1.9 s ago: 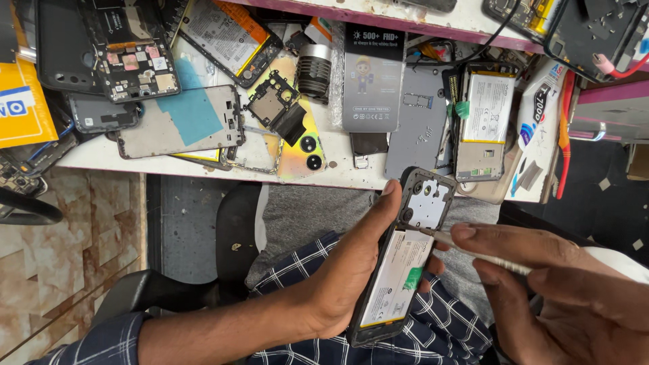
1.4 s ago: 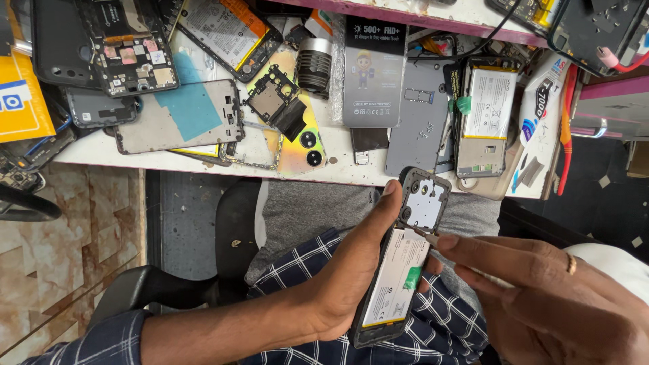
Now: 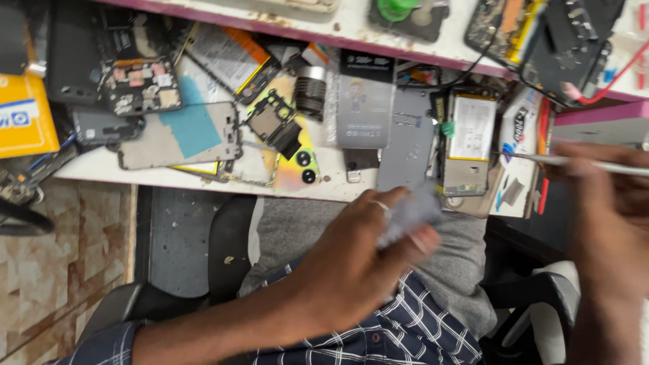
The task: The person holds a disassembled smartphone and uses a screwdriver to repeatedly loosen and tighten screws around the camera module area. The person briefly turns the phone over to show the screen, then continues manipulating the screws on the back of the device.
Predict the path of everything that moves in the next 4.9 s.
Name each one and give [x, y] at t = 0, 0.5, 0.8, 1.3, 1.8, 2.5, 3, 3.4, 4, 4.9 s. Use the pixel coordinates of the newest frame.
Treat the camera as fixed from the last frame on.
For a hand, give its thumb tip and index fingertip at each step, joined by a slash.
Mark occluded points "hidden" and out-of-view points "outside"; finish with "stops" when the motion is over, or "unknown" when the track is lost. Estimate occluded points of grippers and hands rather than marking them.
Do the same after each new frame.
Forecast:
opened smartphone with exposed battery: [411, 216] [373, 238] [378, 236] [377, 239] [374, 236] [369, 228] [367, 226] [366, 227] [382, 228] [402, 251]
silver precision screwdriver with red cap: [586, 164] [542, 168] [493, 206] hidden hidden [502, 164] [467, 169] [460, 170] [525, 213] [517, 218]
left hand: [421, 243]/[414, 227] [357, 182]/[402, 206] [368, 197]/[406, 211] [382, 210]/[400, 206] [381, 208]/[391, 219] [359, 186]/[395, 195] [353, 176]/[393, 192] [354, 177]/[392, 191] [359, 180]/[415, 194] [391, 214]/[440, 226]
right hand: [583, 165]/[580, 160] [529, 162]/[565, 153] [496, 199]/[521, 187] [408, 282]/[388, 232] [403, 277]/[386, 237] [478, 163]/[517, 159] [452, 170]/[479, 169] [444, 172]/[469, 170] [519, 200]/[574, 198] [518, 208]/[571, 215]

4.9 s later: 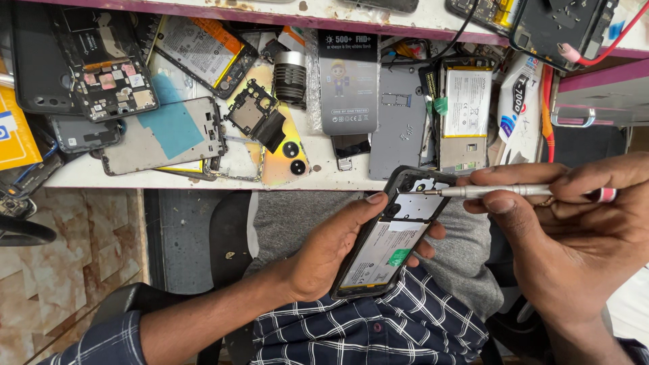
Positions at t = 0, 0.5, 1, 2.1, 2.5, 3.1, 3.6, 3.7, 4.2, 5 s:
opened smartphone with exposed battery: [391, 233] [390, 232] [386, 228] [380, 242] [379, 243] [380, 245] [379, 245] [375, 244] [373, 237] [373, 235]
silver precision screwdriver with red cap: [510, 192] [512, 189] [484, 211] [466, 217] [456, 213] [451, 202] [468, 191] [503, 166] [462, 142] [457, 141]
left hand: [376, 195]/[433, 205] [374, 195]/[430, 202] [369, 183]/[424, 196] [368, 191]/[419, 205] [368, 191]/[418, 212] [365, 185]/[417, 217] [363, 187]/[412, 212] [357, 185]/[405, 209] [358, 181]/[403, 203] [360, 181]/[403, 203]
right hand: [510, 181]/[569, 185] [510, 179]/[564, 180] [478, 206]/[502, 243] [435, 232]/[488, 210] [444, 222]/[473, 220] [424, 215]/[480, 192] [448, 190]/[493, 177] [475, 160]/[517, 155] [446, 143]/[469, 140] [440, 141]/[462, 137]

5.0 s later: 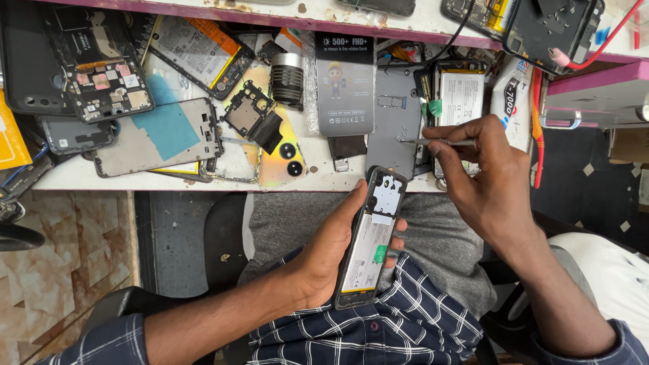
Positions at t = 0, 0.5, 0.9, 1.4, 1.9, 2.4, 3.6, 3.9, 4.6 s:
opened smartphone with exposed battery: [370, 237] [368, 235] [373, 234] [381, 242] [383, 244] [375, 238] [380, 251] stops
silver precision screwdriver with red cap: [452, 143] [457, 148] [478, 164] [468, 167] [467, 167] [461, 185] [463, 196] [465, 190] [467, 188]
left hand: [357, 183]/[399, 205] [352, 182]/[395, 200] [353, 179]/[403, 194] [357, 180]/[421, 203] [357, 178]/[422, 203] [357, 183]/[408, 201] [367, 192]/[415, 225] stops
right hand: [436, 144]/[457, 139] [449, 147]/[474, 143] [482, 154]/[510, 150] [467, 159]/[496, 151] [468, 161]/[494, 154] [451, 186]/[488, 178] [442, 198]/[484, 178] [442, 203]/[485, 174] [444, 185]/[488, 172]

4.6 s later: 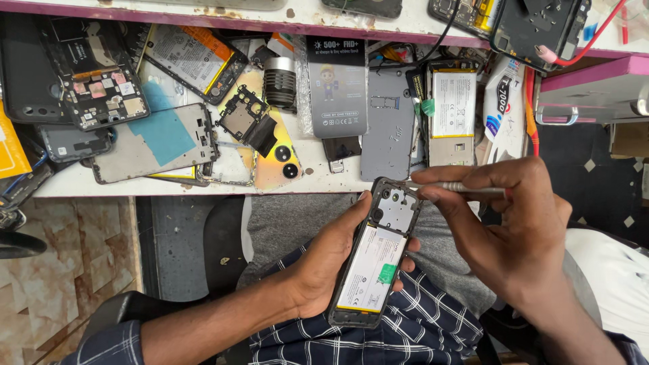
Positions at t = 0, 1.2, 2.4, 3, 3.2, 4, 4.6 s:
opened smartphone with exposed battery: [375, 252] [364, 241] [364, 232] stops
silver precision screwdriver with red cap: [456, 188] [445, 146] [465, 160] stops
left hand: [362, 192]/[410, 222] [344, 183]/[391, 205] [325, 169]/[398, 184] stops
right hand: [435, 185]/[476, 172] [433, 147]/[451, 142] [465, 158]/[491, 148] [466, 158]/[493, 148] [465, 159]/[494, 148] [460, 158]/[488, 147] [462, 161]/[489, 150]

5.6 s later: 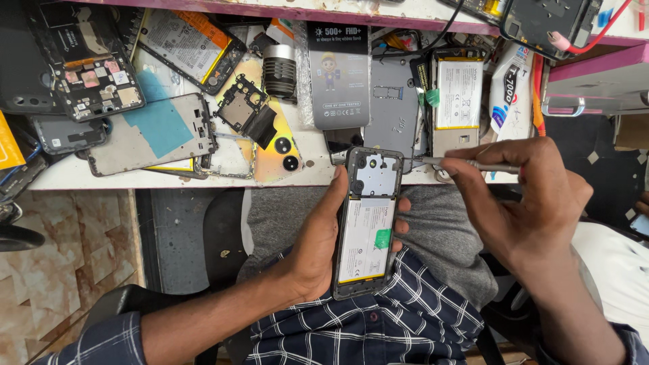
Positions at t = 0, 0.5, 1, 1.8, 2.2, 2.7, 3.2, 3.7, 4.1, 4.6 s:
opened smartphone with exposed battery: [368, 222] [367, 221] [370, 225] [370, 232] [368, 232] [352, 226] [352, 227] [350, 228] [354, 224] [357, 222]
silver precision screwdriver with red cap: [467, 164] [471, 162] [501, 171] [498, 188] [497, 178] [484, 136] [453, 136] [457, 129] [478, 137] [472, 158]
left hand: [334, 169]/[398, 183] [333, 165]/[401, 183] [334, 166]/[405, 182] [330, 159]/[406, 157] [328, 157]/[402, 155] [315, 152]/[380, 172] [318, 151]/[381, 184] [315, 151]/[378, 184] [315, 150]/[379, 160] [314, 145]/[387, 159]
right hand: [451, 162]/[487, 146] [446, 186]/[493, 145] [479, 195]/[531, 155] [482, 192]/[540, 175] [477, 184]/[539, 167] [466, 134]/[492, 131] [436, 137]/[457, 135] [445, 127]/[466, 125] [473, 129]/[504, 130] [473, 153]/[503, 147]

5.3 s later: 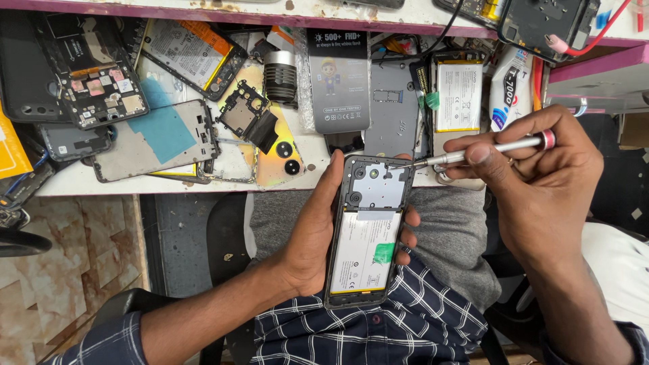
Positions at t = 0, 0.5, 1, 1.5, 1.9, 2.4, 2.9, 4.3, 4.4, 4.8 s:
left hand: [329, 156]/[409, 160] [332, 157]/[410, 165] [332, 158]/[408, 162] [330, 156]/[409, 167] [329, 157]/[405, 165] [331, 156]/[410, 173] stops

